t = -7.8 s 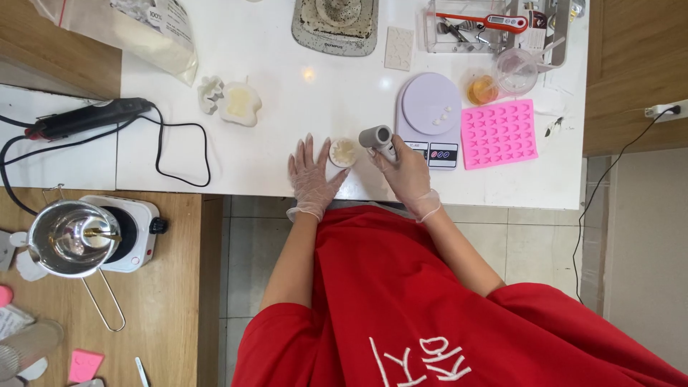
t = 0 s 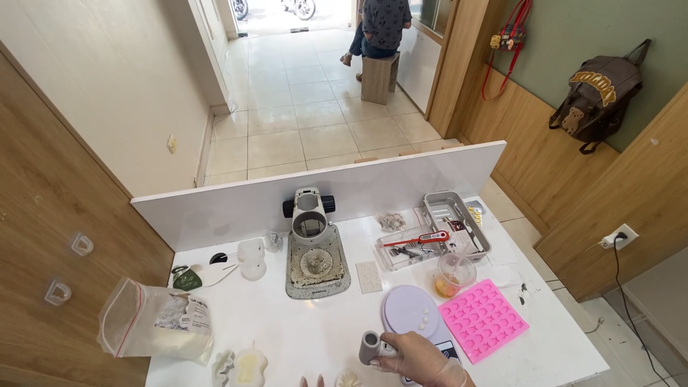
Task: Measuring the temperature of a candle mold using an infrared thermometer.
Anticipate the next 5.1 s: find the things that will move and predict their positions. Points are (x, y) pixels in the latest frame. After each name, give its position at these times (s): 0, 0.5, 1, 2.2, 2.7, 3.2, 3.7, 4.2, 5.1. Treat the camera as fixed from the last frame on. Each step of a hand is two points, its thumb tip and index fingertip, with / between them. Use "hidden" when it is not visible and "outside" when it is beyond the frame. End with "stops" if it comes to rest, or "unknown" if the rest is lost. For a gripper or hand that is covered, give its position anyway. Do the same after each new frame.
gray handheld gun-shaped device (infrared thermometer): (373, 347) (373, 355) (381, 354) hidden hidden hidden hidden (375, 365) (383, 360)
right hand: (374, 368)/(380, 354) (378, 371)/(378, 359) (387, 370)/(388, 356) outside/(374, 380) outside/(368, 377) outside/(366, 370) outside/(374, 369) (375, 386)/(387, 373) (385, 383)/(390, 366)

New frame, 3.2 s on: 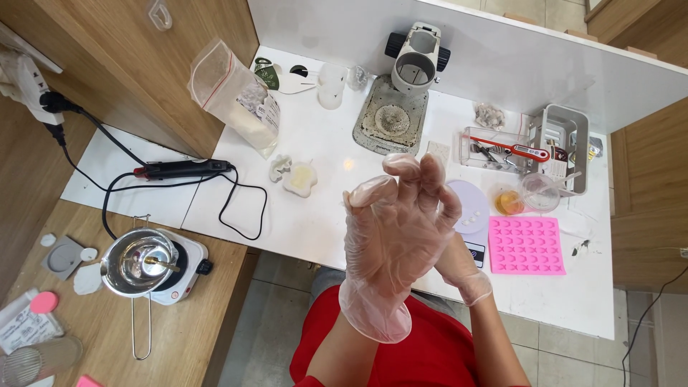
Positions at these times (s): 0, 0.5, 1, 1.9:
left hand: (352, 192)/(360, 206) (314, 187)/(384, 119) (382, 255)/(359, 208) (392, 248)/(376, 219)
right hand: (413, 239)/(410, 222) (420, 245)/(417, 224) (412, 237)/(426, 234) (421, 239)/(431, 231)

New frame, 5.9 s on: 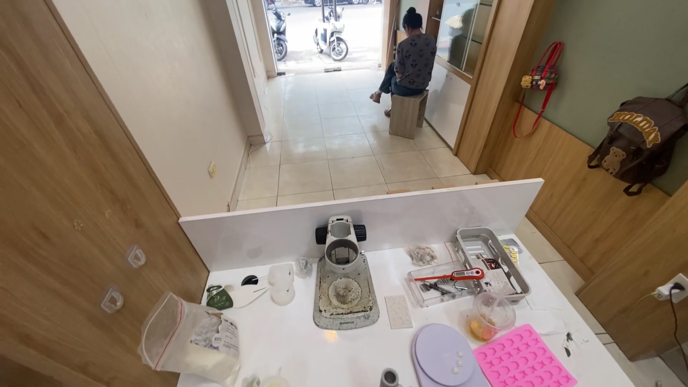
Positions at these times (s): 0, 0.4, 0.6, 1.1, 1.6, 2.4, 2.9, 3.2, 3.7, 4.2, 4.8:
gray handheld gun-shaped device (infrared thermometer): hidden outside (377, 343) (388, 384) (386, 376) (386, 386) (390, 386) (392, 386) outside outside outside

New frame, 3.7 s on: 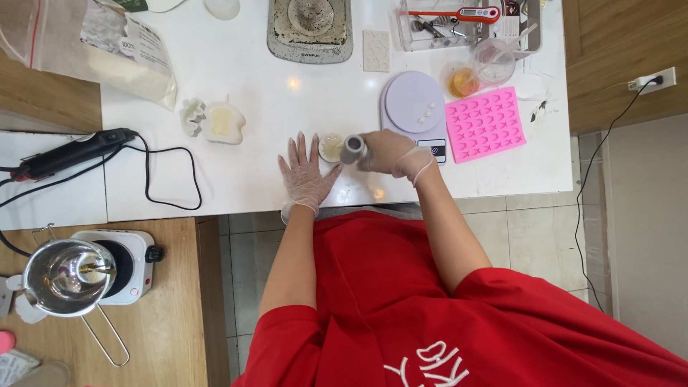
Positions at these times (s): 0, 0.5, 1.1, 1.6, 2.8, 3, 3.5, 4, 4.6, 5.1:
gray handheld gun-shaped device (infrared thermometer): (354, 149) (354, 134) (359, 132) (361, 126) (372, 102) (369, 105) (363, 105) (361, 119) (362, 127) (355, 124)
left hand: (341, 166)/(315, 137) (342, 168)/(316, 137) (343, 169)/(318, 137) (343, 169)/(318, 137) (344, 152)/(317, 123) (343, 151)/(316, 123) (341, 155)/(314, 126) (342, 161)/(317, 134) (345, 165)/(320, 137) (341, 159)/(314, 129)
right hand: (361, 168)/(363, 152) (350, 154)/(358, 141) (352, 152)/(361, 146) (352, 149)/(361, 143) (376, 79)/(373, 121) (373, 83)/(376, 126) (362, 90)/(362, 125) (364, 104)/(365, 134) (363, 111)/(367, 143) (357, 107)/(359, 132)

